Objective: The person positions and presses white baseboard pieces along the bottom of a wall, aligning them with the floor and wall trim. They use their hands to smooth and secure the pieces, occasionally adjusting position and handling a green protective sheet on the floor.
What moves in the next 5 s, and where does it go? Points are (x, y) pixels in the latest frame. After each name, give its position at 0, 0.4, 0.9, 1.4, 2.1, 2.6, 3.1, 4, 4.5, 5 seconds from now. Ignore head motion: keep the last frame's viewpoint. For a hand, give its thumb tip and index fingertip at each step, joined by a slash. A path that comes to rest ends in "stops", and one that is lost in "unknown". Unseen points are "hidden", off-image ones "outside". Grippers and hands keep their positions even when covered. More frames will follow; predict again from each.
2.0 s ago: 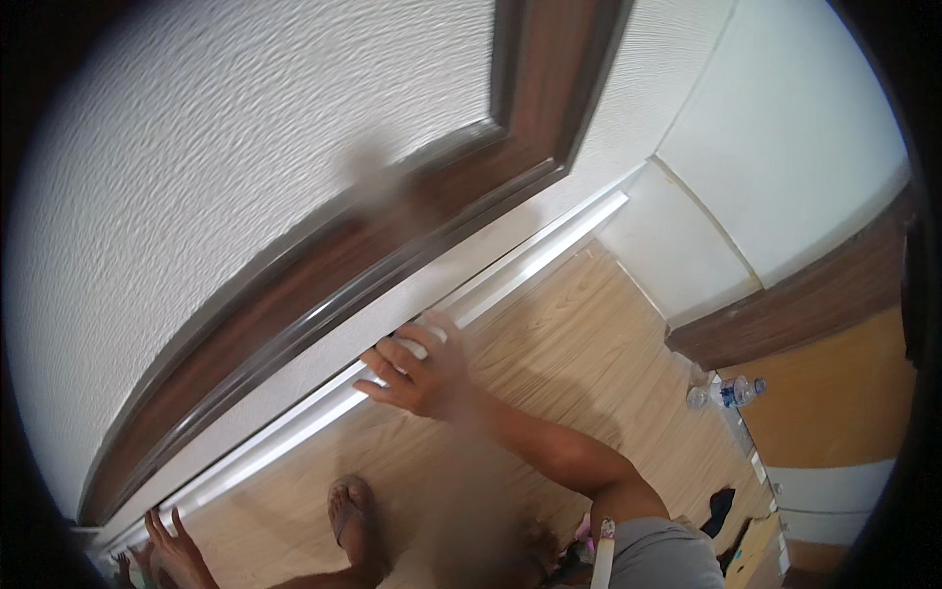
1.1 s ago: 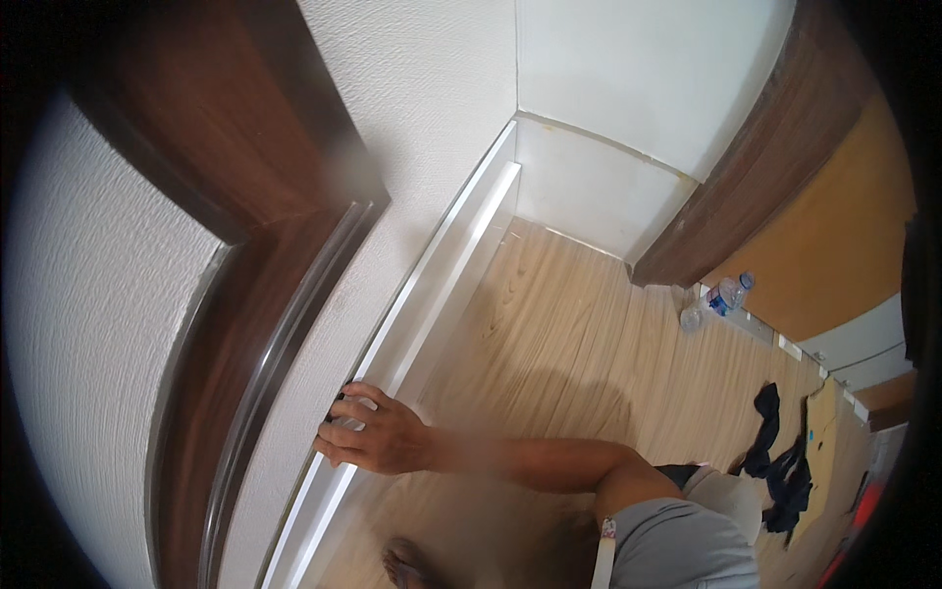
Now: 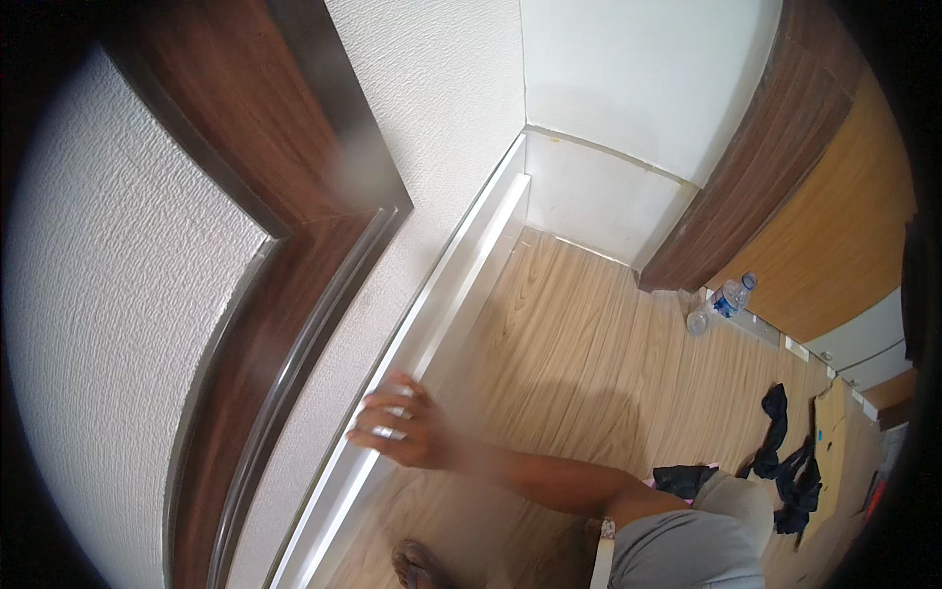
long white baseboard: (339, 483) (357, 452) (362, 446) (363, 442) (364, 440) (357, 455) (361, 449) (371, 427) (377, 409) (379, 437)
left hand: outside outside outside outside outside outside outside (308, 539)/(277, 538) (301, 541)/(276, 544) (307, 546)/(290, 546)
right hand: (363, 435)/(356, 418) (422, 311)/(457, 260) (422, 312)/(455, 259) (420, 309)/(453, 259) (420, 304)/(455, 257) (427, 308)/(455, 256) (422, 312)/(453, 256) (443, 293)/(469, 256) (467, 272)/(489, 257) (479, 272)/(497, 256)

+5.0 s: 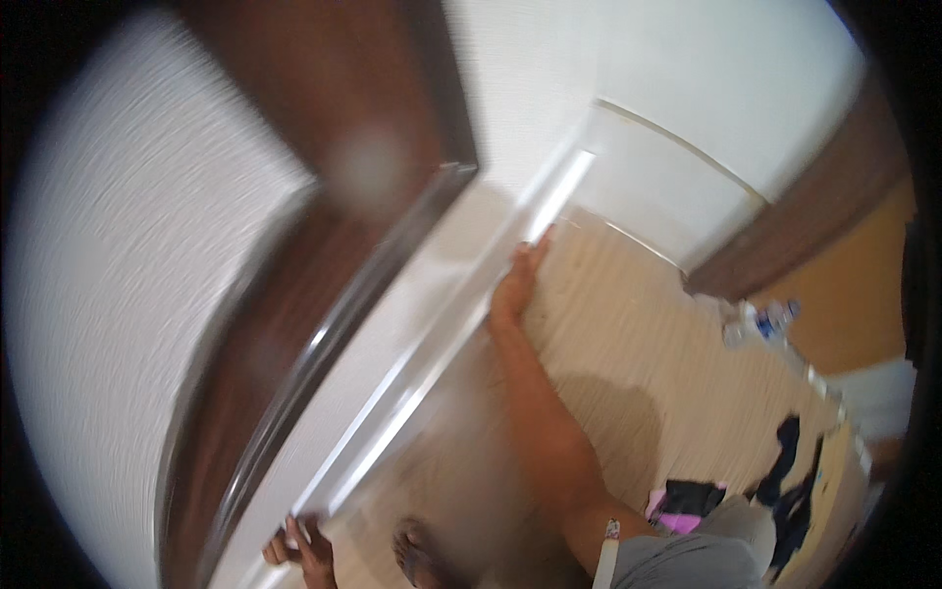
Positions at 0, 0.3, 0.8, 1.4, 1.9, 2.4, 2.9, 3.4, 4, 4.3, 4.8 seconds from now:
long white baseboard: (397, 412) (334, 511) (295, 560) outside outside outside outside outside outside outside outside
left hand: (303, 517)/(286, 517) (329, 509)/(319, 507) (311, 548)/(270, 583) (297, 527)/(263, 572) (333, 561)/(276, 555) (261, 586)/outside (258, 588)/outside (259, 582)/outside outside stops
right hand: (525, 247)/(544, 233) (499, 317)/(534, 279) (432, 346)/(466, 304) (434, 324)/(465, 286) (320, 571)/(316, 555) outside outside outside outside outside outside

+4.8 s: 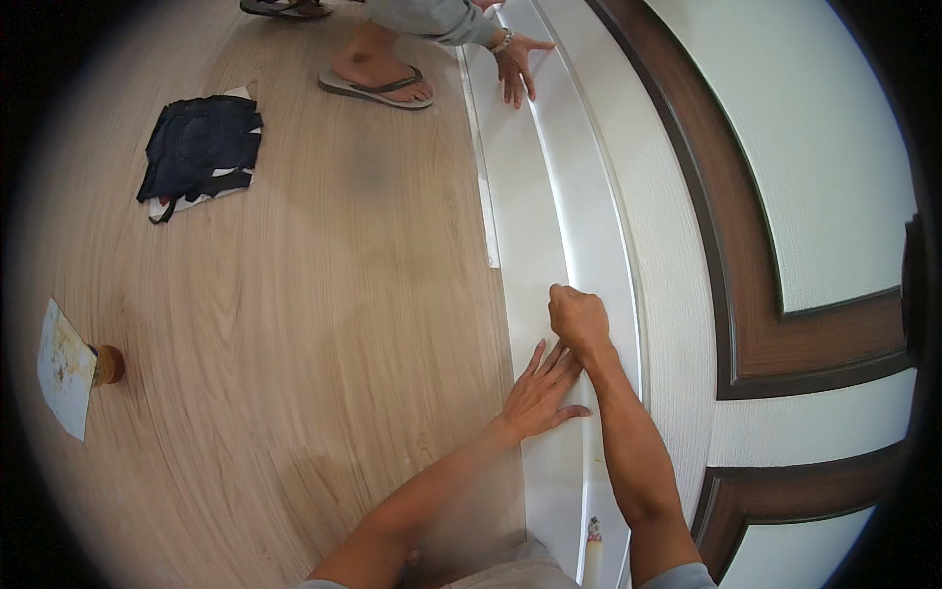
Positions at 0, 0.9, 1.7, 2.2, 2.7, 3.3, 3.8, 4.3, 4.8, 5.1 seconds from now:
long white baseboard: (567, 265) (561, 249) (552, 209) (553, 206) (542, 183) (533, 166) (520, 175) (530, 158) (524, 160) (525, 170)
left hand: (589, 409)/(584, 354) (429, 236)/(420, 187) (404, 231)/(389, 186) (403, 231)/(387, 194) (394, 242)/(381, 207) (385, 260)/(376, 216) (369, 280)/(361, 233) (379, 260)/(371, 216) (379, 269)/(365, 231) (377, 263)/(363, 224)
right hand: (553, 299)/(557, 301) (549, 238)/(556, 240) (520, 146)/(526, 147) (511, 105)/(514, 105) (495, 63)/(495, 63) (488, 33)/(483, 33) (479, 25)/(476, 25) (475, 3)/(478, 9) (476, 3)/(475, 9) (466, 20)/(467, 23)

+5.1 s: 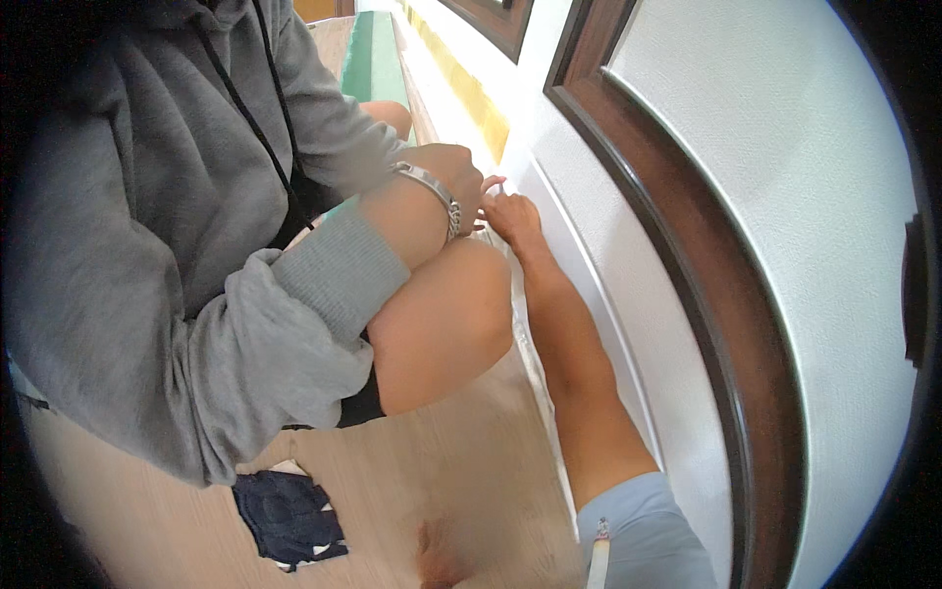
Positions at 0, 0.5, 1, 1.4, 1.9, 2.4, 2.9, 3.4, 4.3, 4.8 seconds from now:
long white baseboard: (611, 427) (605, 446) (627, 481) (623, 515) (630, 583) outside outside outside outside outside
left hand: (480, 547)/(458, 518) (452, 546)/(451, 520) (472, 543)/(458, 510) (476, 535)/(459, 504) (471, 533)/(452, 506) outside outside outside outside outside
right hand: (485, 212)/(489, 210) (502, 219)/(503, 218) (540, 385)/(539, 383) (577, 515)/(578, 515) outside outside outside outside outside outside

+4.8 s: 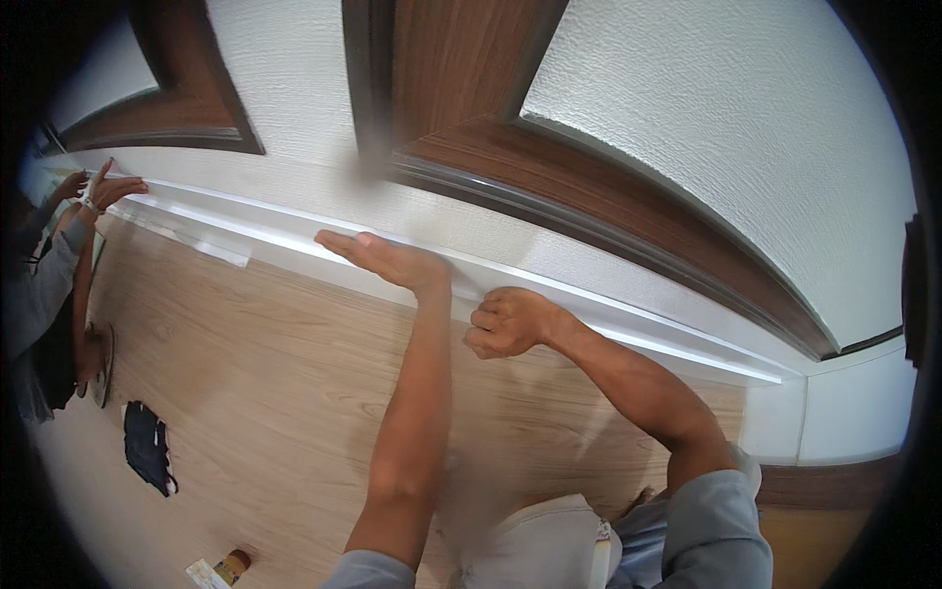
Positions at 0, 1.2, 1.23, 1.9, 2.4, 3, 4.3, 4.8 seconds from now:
long white baseboard: (456, 292) (465, 299) (465, 299) (375, 267) (365, 262) (358, 259) stops
left hand: (357, 239)/(323, 234) (361, 235)/(324, 238) (362, 234)/(325, 237) (315, 222)/(274, 213) (316, 222)/(274, 216) (401, 269)/(393, 262) (395, 274)/(387, 272) (383, 269)/(383, 267)
right hand: (474, 346)/(491, 337) (476, 363)/(489, 350) (476, 359)/(489, 347) (434, 348)/(445, 333) (388, 313)/(402, 305) (478, 386)/(496, 394) (480, 399)/(494, 406) (479, 402)/(491, 406)

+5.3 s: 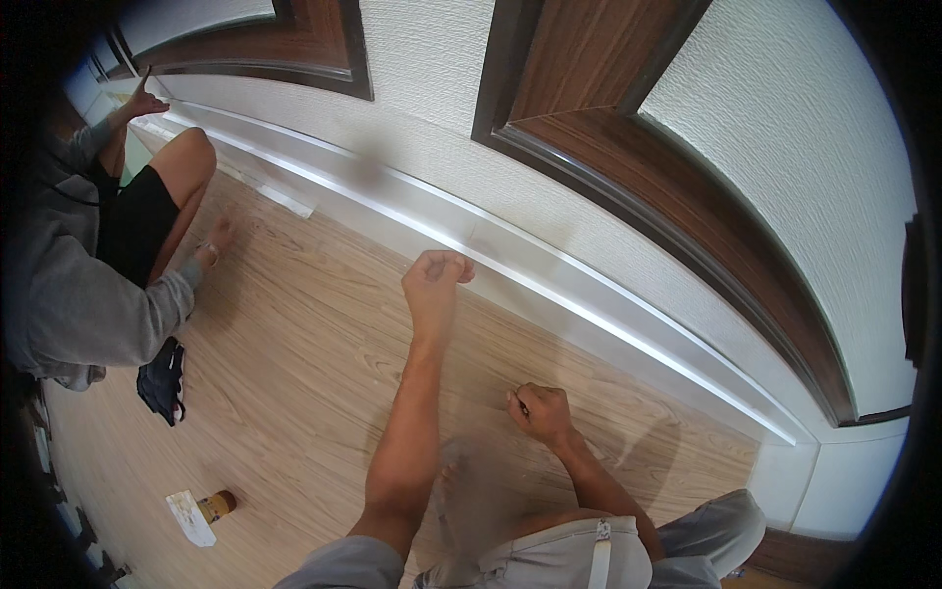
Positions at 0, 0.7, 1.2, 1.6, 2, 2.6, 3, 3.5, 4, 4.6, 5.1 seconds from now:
left hand: (459, 256)/(460, 255) (454, 247)/(449, 242) (453, 244)/(451, 236) (466, 251)/(455, 246) (469, 254)/(465, 252) (443, 240)/(441, 237) (465, 249)/(457, 239) (433, 242)/(430, 232) (402, 258)/(402, 250) (440, 339)/(438, 333) (464, 377)/(467, 375)
right hand: (510, 396)/(521, 404) (508, 397)/(519, 406) (507, 398)/(519, 406) (505, 398)/(518, 405) (503, 399)/(515, 406) (502, 397)/(515, 405) (501, 398)/(514, 406) (500, 397)/(514, 406) (498, 397)/(512, 407) (495, 387)/(501, 383) (483, 394)/(481, 381)

